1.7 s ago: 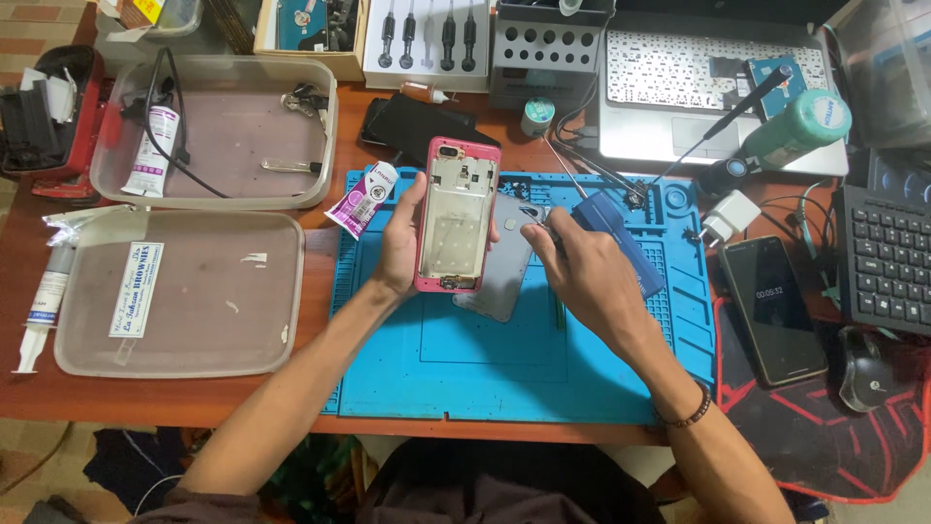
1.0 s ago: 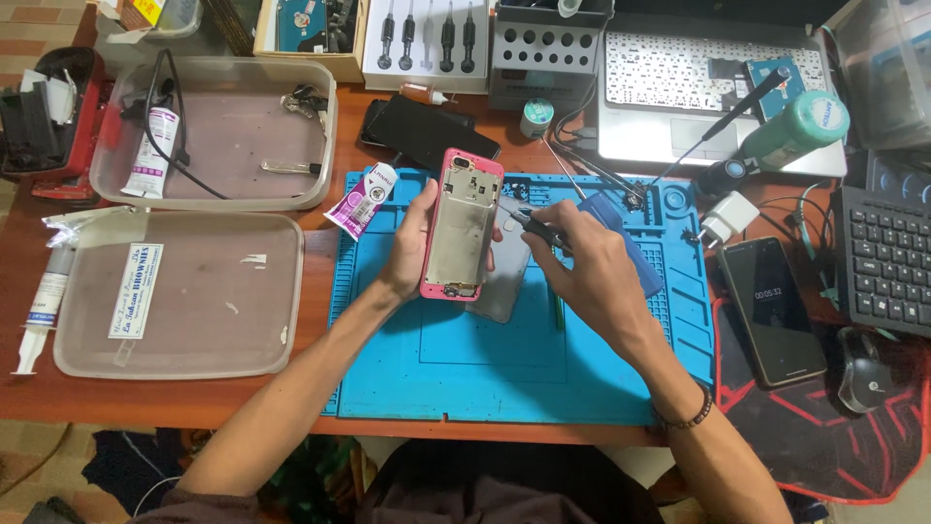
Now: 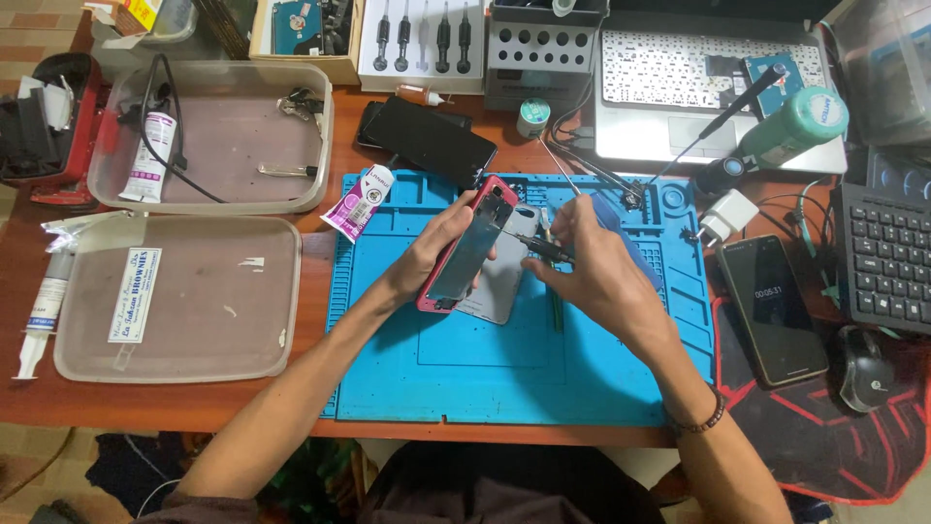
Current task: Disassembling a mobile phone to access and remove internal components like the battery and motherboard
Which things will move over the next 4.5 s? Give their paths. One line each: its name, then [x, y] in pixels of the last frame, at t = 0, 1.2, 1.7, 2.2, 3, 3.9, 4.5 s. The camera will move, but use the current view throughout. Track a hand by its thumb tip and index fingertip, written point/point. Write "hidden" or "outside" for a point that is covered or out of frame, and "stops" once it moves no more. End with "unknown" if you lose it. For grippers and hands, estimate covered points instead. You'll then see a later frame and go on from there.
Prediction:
pink phone frame: [467, 246] [437, 216] [457, 232] [461, 239] [463, 244] [460, 238] [441, 219]
small black precision screwdriver: [543, 247] [529, 254] [548, 226] [551, 224] [550, 231] [551, 234] [533, 266]
left hand: [466, 213]/[500, 201] [410, 166]/[482, 196] [438, 190]/[496, 213] [456, 206]/[498, 197] [469, 216]/[501, 202] [465, 206]/[497, 191] [431, 167]/[482, 191]
right hand: [539, 267]/[557, 230] [517, 263]/[513, 234] [533, 229]/[537, 216] [551, 220]/[545, 243] [538, 235]/[559, 237] [531, 238]/[548, 228] [532, 278]/[510, 256]

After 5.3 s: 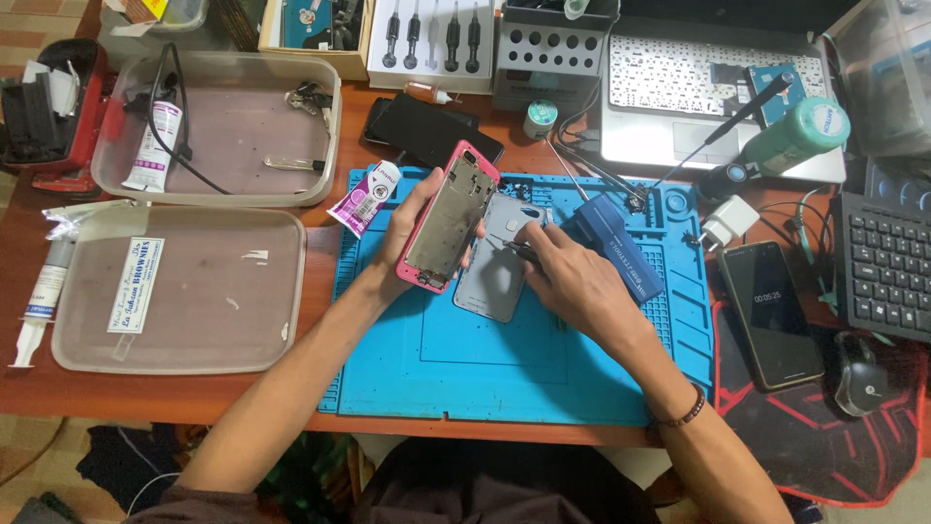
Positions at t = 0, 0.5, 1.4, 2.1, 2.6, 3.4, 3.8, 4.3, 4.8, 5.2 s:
pink phone frame: [449, 218] [449, 218] [458, 229] [463, 235] [461, 229] [456, 232] [455, 231] [460, 234] stops
small black precision screwdriver: [529, 255] [530, 245] [537, 242] [539, 244] [541, 244] [530, 236] [532, 236] [550, 231] stops
left hand: [441, 163]/[491, 191] [442, 165]/[491, 194] [453, 184]/[495, 210] [465, 198]/[499, 191] [457, 192]/[494, 189] [443, 178]/[508, 227] [441, 178]/[505, 224] [446, 183]/[508, 223] [450, 187]/[508, 219] [453, 188]/[502, 209]
right hand: [530, 268]/[525, 244] [531, 261]/[525, 233] [528, 254]/[530, 234] [517, 256]/[534, 219] [522, 255]/[533, 231] [519, 241]/[526, 224] [520, 241]/[521, 223] [535, 239]/[548, 250] [549, 227]/[545, 249] [536, 229]/[537, 217]

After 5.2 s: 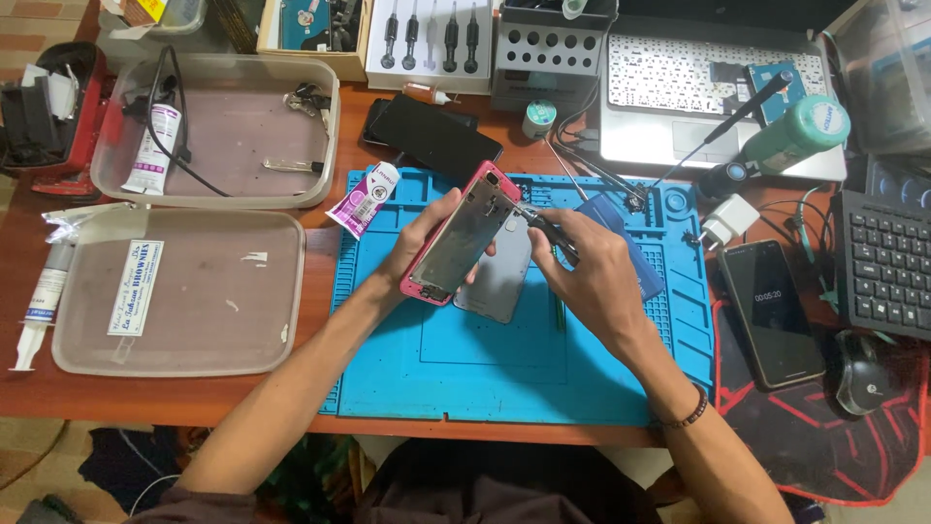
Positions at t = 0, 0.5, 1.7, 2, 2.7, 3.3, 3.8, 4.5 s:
small black precision screwdriver: [553, 233] [549, 229] [550, 243] [536, 265] [524, 263] [551, 228] [548, 227] [553, 235]
left hand: [452, 189]/[501, 210] [475, 216]/[504, 202] [470, 204]/[502, 191] [459, 195]/[490, 185] [455, 191]/[489, 185] [452, 188]/[489, 188] [462, 199]/[499, 194] [475, 211]/[504, 195]
right hand: [535, 230]/[536, 218] [555, 220]/[548, 262] [531, 250]/[543, 234] [527, 274]/[514, 250] [519, 275]/[514, 255] [535, 232]/[544, 247] [533, 230]/[537, 214] [539, 229]/[532, 236]

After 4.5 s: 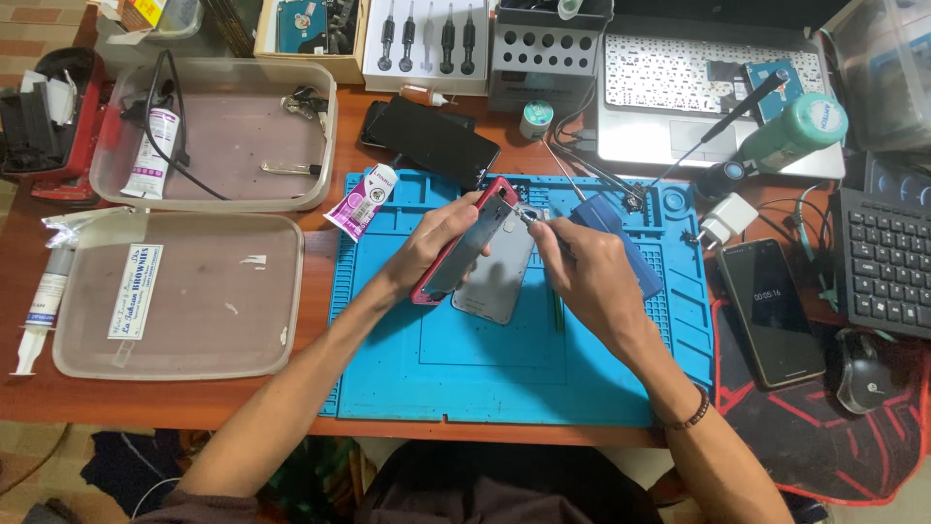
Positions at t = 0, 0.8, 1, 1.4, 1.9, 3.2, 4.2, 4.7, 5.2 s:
right hand: [536, 230]/[530, 237] [524, 237]/[548, 234] [526, 234]/[549, 233] [529, 233]/[550, 234] [527, 235]/[550, 235] [540, 231]/[550, 252] [529, 235]/[550, 238] stops

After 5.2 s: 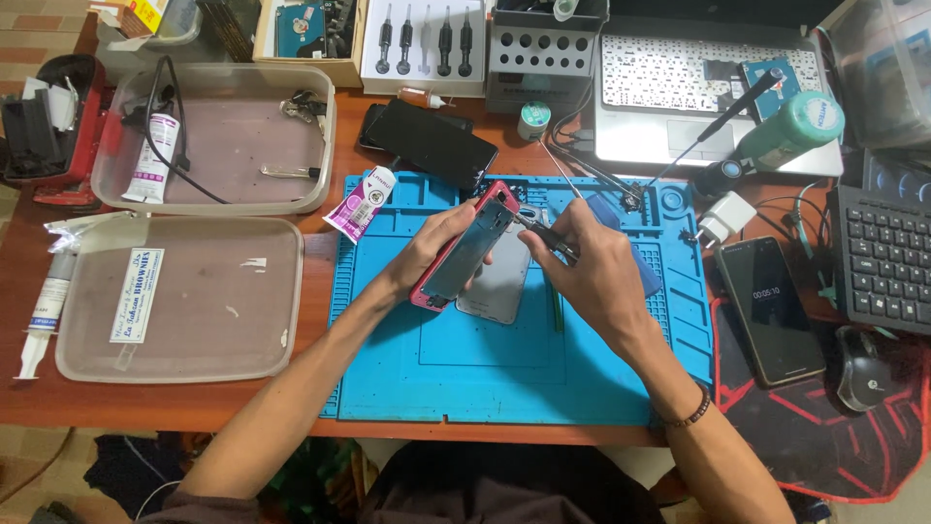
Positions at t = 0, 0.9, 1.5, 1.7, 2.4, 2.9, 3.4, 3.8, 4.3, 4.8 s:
pink phone frame: [465, 246] [467, 247] [466, 246] [468, 246] [465, 248] [467, 249] [470, 251] [470, 250] [468, 250] [445, 224]
small black precision screwdriver: [551, 237] [553, 236] [555, 239] [558, 240] [561, 240] [562, 240] [561, 241] [550, 239] [556, 240] [534, 270]
left hand: [469, 212]/[503, 202] [474, 216]/[506, 206] [472, 215]/[502, 208] [471, 214]/[502, 205] [464, 201]/[510, 232] [462, 202]/[508, 236] [479, 218]/[508, 210] [480, 220]/[506, 211] [482, 216]/[508, 206] [441, 170]/[489, 196]
right hand: [527, 239]/[551, 236] [544, 223]/[554, 254] [530, 233]/[549, 245] [534, 228]/[550, 245] [537, 229]/[554, 239] [537, 231]/[553, 239] [540, 228]/[552, 255] [537, 252]/[564, 222] [537, 236]/[539, 238] [525, 281]/[513, 249]

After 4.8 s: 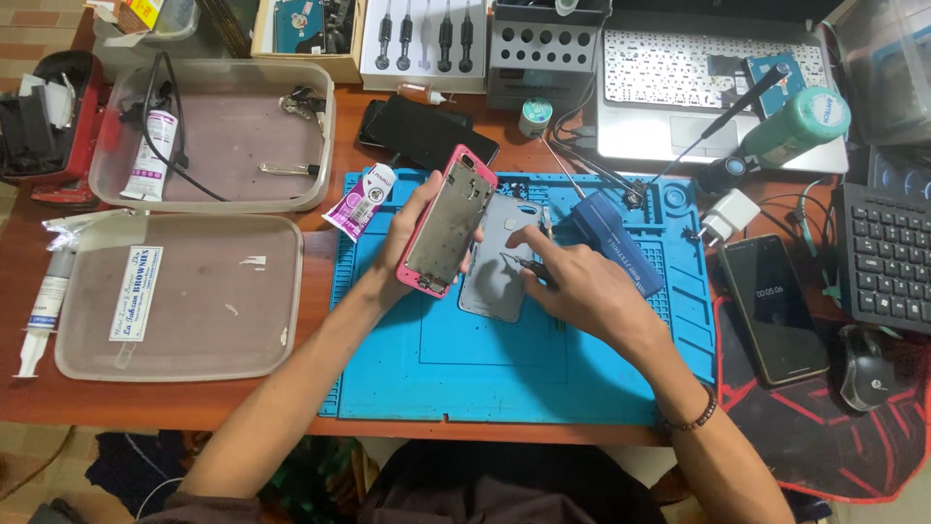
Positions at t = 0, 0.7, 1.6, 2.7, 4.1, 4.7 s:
pink phone frame: [447, 221] [449, 222] [452, 225] [469, 247] stops
small black precision screwdriver: [535, 268] [527, 252] [552, 232] [558, 231] [550, 234] [549, 237]
left hand: [442, 167]/[491, 194] [442, 171]/[492, 192] [443, 181]/[491, 204] [479, 217]/[506, 200] stops
right hand: [527, 279]/[515, 247] [532, 260]/[527, 252] [525, 245]/[546, 242] [556, 220]/[543, 232] [525, 237]/[546, 209] [527, 244]/[543, 229]

